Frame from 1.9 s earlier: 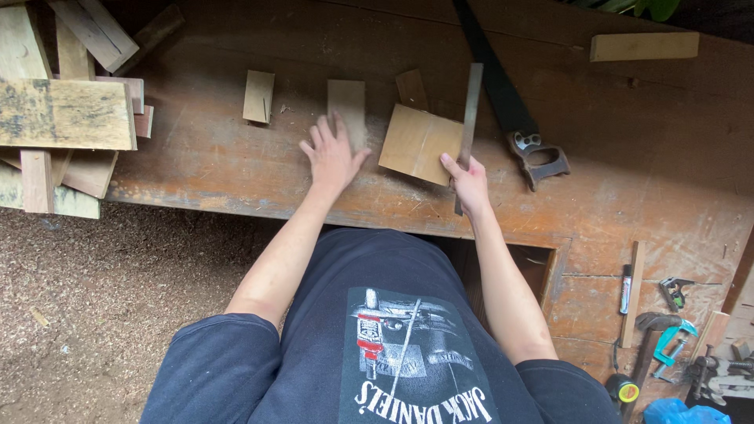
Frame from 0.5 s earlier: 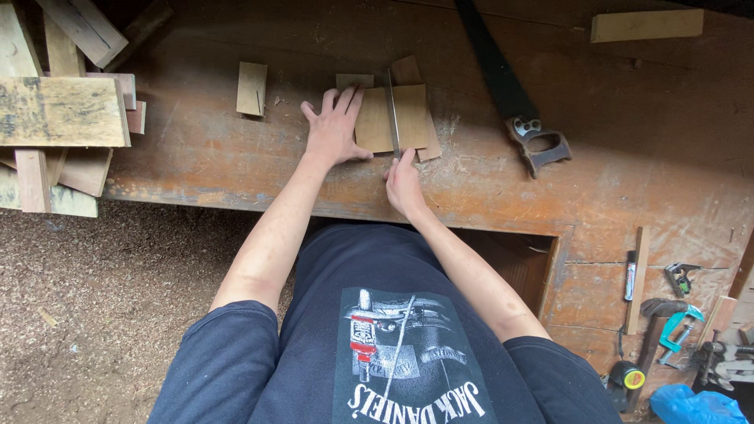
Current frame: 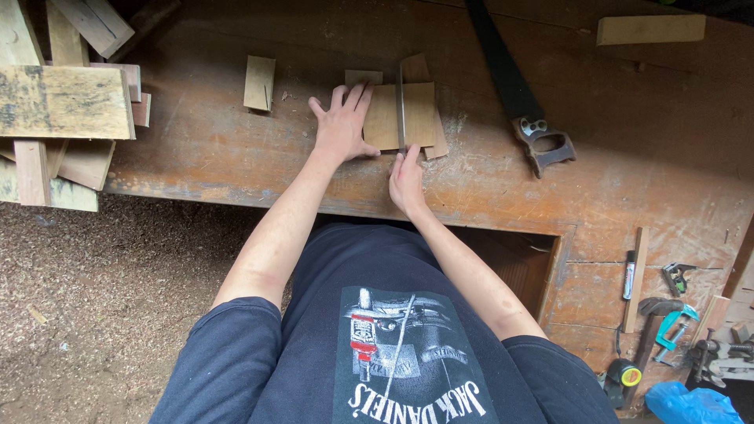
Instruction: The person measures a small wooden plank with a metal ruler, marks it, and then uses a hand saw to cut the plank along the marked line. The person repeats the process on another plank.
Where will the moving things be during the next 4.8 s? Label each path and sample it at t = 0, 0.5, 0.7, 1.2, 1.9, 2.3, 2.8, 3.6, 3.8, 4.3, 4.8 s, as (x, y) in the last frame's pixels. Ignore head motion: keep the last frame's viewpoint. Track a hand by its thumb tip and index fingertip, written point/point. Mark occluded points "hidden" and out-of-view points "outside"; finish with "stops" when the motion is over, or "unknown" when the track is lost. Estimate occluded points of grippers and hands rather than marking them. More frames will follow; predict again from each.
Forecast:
square tan wooden plank: (398, 117) (402, 116) (402, 116) (404, 118) (403, 119) (401, 118) (401, 118) (371, 122) stops
metal ruler: (402, 130) (394, 141) (395, 138) (395, 154) (396, 156) (394, 156) (393, 156) (360, 147) (317, 112) (254, 120) (234, 136)
hand saw: (514, 92) (514, 92) (514, 92) (514, 92) (514, 92) (514, 92) (514, 92) (514, 92) (507, 79) (495, 94) (289, 103)
left hand: (374, 156)/(367, 86) (377, 157)/(370, 85) (377, 158)/(374, 85) (378, 158)/(382, 82) (382, 143)/(392, 81) (385, 136)/(391, 82) (384, 137)/(390, 81) (351, 154)/(348, 139) (306, 132)/(299, 116) (255, 154)/(243, 142) (252, 165)/(247, 161)
right hand: (400, 156)/(405, 151) (396, 158)/(404, 157) (397, 157)/(404, 157) (397, 172)/(403, 170) (397, 173)/(403, 172) (396, 172)/(402, 171) (394, 173)/(399, 163) (410, 141)/(411, 137) (512, 139)/(520, 112) (503, 151)/(519, 126) (355, 193)/(355, 163)

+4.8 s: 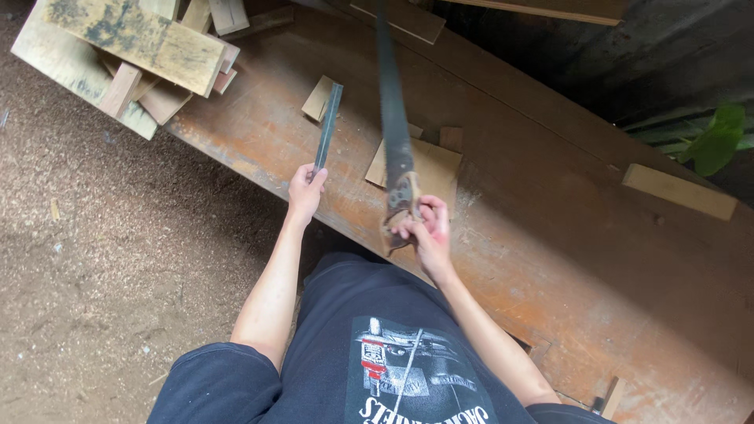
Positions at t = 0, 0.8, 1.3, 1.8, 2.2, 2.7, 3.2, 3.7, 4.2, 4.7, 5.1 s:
square tan wooden plank: (431, 172) (431, 172) (431, 172) (431, 172) (431, 172) (449, 172) stops
metal ruler: (324, 144) (291, 157) (306, 158) (297, 151) (345, 103) stops
hand saw: (395, 130) (321, 155) (358, 179) (448, 194) (449, 197) (457, 190) (453, 189) (451, 194) stops
left hand: (325, 172)/(322, 168) (300, 179)/(297, 173) (312, 173)/(302, 165) (311, 174)/(290, 172) (387, 183)/(387, 139) (416, 192)/(440, 148) (422, 189)/(446, 153) (423, 193)/(448, 148) stops
right hand: (409, 222)/(420, 198) (357, 267)/(378, 206) (388, 247)/(404, 230) (436, 259)/(434, 262) (427, 252)/(428, 258) (426, 240)/(428, 245) (410, 246)/(415, 250) stops

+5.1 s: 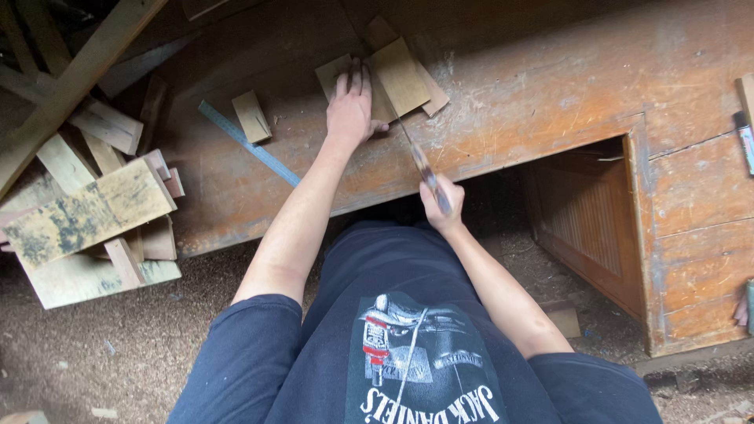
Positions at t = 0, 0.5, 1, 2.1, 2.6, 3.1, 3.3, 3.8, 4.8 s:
hand saw: (399, 119) (400, 119) (401, 113) (418, 151) (418, 143) (414, 126) (400, 98) (403, 100) (398, 90)
right hand: (422, 182)/(428, 187) (421, 180)/(427, 186) (423, 186)/(429, 192) (437, 211)/(440, 212) (441, 207)/(445, 211) (436, 189)/(441, 190) (424, 170)/(432, 177) (427, 172)/(434, 178) (421, 169)/(430, 175)

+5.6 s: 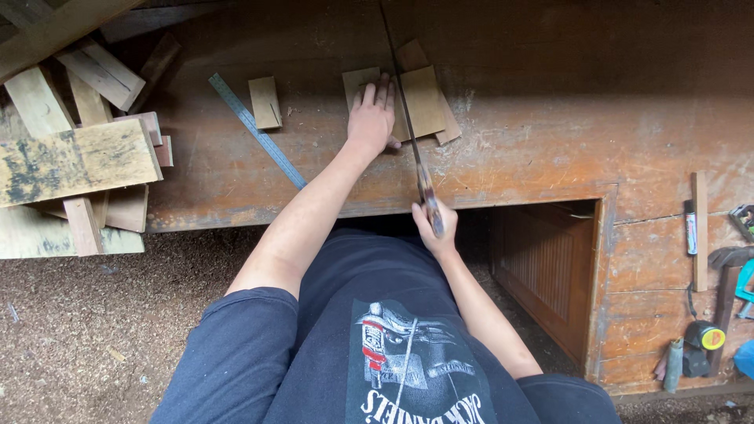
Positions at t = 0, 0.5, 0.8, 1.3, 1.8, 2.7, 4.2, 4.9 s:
hand saw: (413, 138) (411, 125) (420, 157) (418, 152) (418, 146) (421, 146) (417, 130) (420, 149)
right hand: (416, 203)/(423, 213) (415, 196)/(422, 207) (425, 224)/(431, 233) (423, 222)/(429, 228) (424, 214)/(431, 222) (424, 214)/(430, 222) (423, 200)/(429, 207) (426, 218)/(432, 226)

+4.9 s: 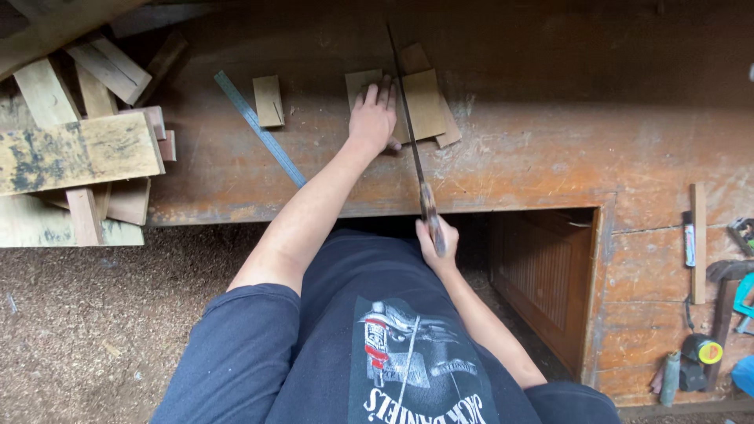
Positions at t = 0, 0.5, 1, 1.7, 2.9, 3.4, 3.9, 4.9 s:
square tan wooden plank: (413, 107) (415, 105) (417, 103) (421, 104) (411, 87) stops
hand saw: (416, 153) (417, 153) (419, 146) (416, 113) (439, 153) (434, 155) (421, 110) (420, 118)
left hand: (395, 150)/(390, 83) (397, 151)/(390, 82) (399, 149)/(393, 81) (400, 147)/(397, 80) (396, 82)/(391, 71) (396, 89)/(392, 83) stops
right hand: (420, 222)/(426, 229) (421, 219)/(427, 226) (420, 214)/(426, 222) (415, 180)/(420, 189) (453, 229)/(454, 237) (450, 237)/(452, 244) (435, 186)/(439, 193) (431, 193)/(437, 202)

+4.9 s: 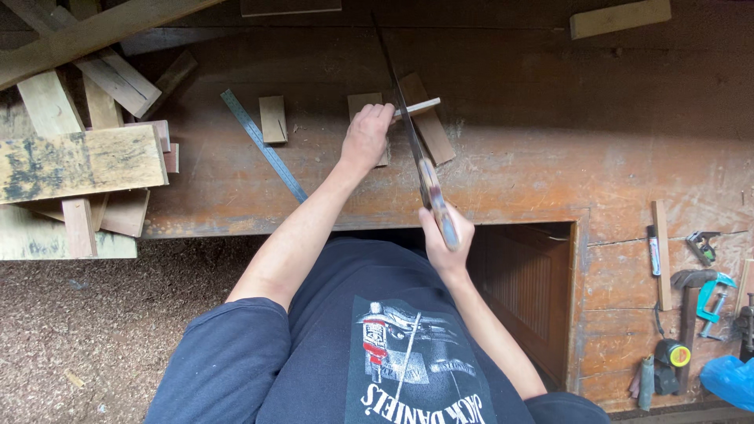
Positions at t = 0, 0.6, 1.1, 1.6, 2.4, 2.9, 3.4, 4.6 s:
hand saw: (413, 140) (416, 151) (421, 156) (415, 129) (417, 138) (416, 138) (420, 148) (414, 174)
left hand: (388, 120)/(390, 114) (377, 119)/(389, 108) (381, 119)/(388, 110) (390, 119)/(392, 113) (391, 117)/(390, 110) (387, 123)/(393, 117) (393, 119)/(399, 109) (371, 163)/(370, 98)
right hand: (423, 208)/(428, 217) (423, 223)/(427, 230) (432, 220)/(433, 225) (425, 194)/(432, 209) (426, 203)/(434, 221) (425, 206)/(431, 221) (421, 218)/(426, 233) (425, 232)/(428, 238)

